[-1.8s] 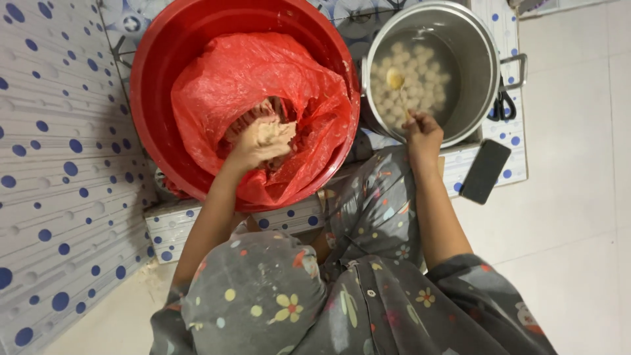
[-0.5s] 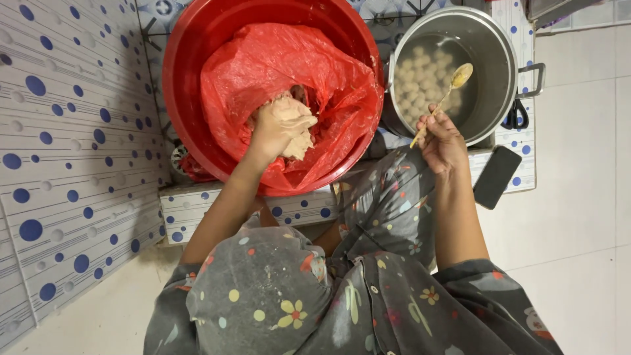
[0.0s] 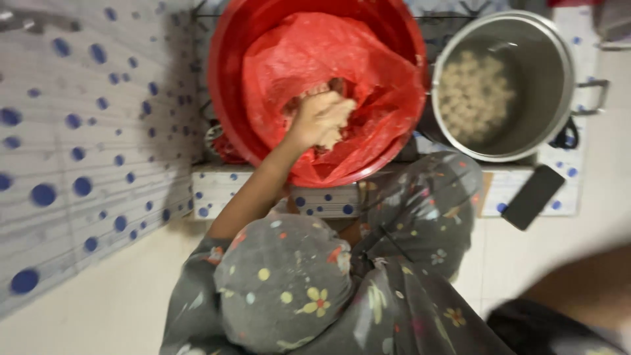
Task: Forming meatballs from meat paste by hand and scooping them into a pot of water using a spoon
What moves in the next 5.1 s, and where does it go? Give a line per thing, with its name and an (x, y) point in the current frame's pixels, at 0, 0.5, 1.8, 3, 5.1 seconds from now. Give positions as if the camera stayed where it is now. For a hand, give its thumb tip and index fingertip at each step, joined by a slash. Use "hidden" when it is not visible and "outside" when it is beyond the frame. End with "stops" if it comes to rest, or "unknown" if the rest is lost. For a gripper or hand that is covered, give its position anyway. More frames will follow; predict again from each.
gold metal spoon: hidden hidden (372, 101) (474, 115) (499, 118)
lump of pale meat paste: (328, 120) (328, 131) (317, 116) (319, 113) (377, 99)
left hand: (349, 102)/(349, 104) (367, 120)/(349, 115) (366, 113)/(356, 102) (326, 134)/(340, 120) (395, 24)/(382, 8)
right hand: (601, 133)/(585, 124) outside (406, 137)/(399, 131) (483, 131)/(483, 126) (494, 139)/(495, 132)

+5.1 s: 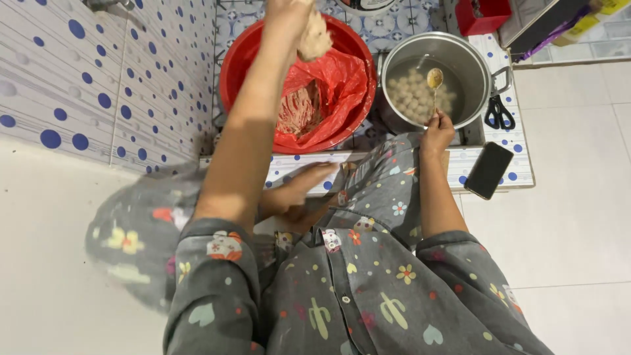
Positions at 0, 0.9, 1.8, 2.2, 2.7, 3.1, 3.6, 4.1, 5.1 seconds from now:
gold metal spoon: (435, 96) (508, 116) (518, 132) (559, 125) (506, 67) (365, 56) (320, 55) (322, 79) (423, 96)
lump of pale meat paste: (313, 35) (286, 124) (316, 137) (322, 125) (314, 103) (307, 93) (298, 91) (292, 95) (300, 118)
left hand: outside (255, 76)/(264, 81) (322, 82)/(320, 86) (336, 78)/(324, 74) (333, 74)/(323, 67) (315, 66)/(319, 76) (325, 75)/(317, 75) (314, 86)/(315, 83) (316, 129)/(309, 106)
right hand: (436, 113)/(436, 108) (489, 148)/(490, 152) (510, 164)/(506, 153) (547, 160)/(551, 148) (492, 114)/(496, 105) (383, 80)/(382, 75) (341, 74)/(336, 66) (336, 92)/(333, 90) (430, 110)/(428, 107)

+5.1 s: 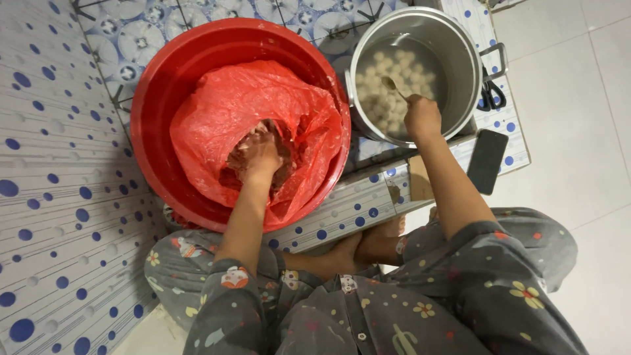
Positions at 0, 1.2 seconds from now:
gold metal spoon: (398, 92) (377, 50)
lump of pale meat paste: (258, 150) (269, 171)
right hand: (410, 109)/(406, 104) (389, 77)/(387, 75)

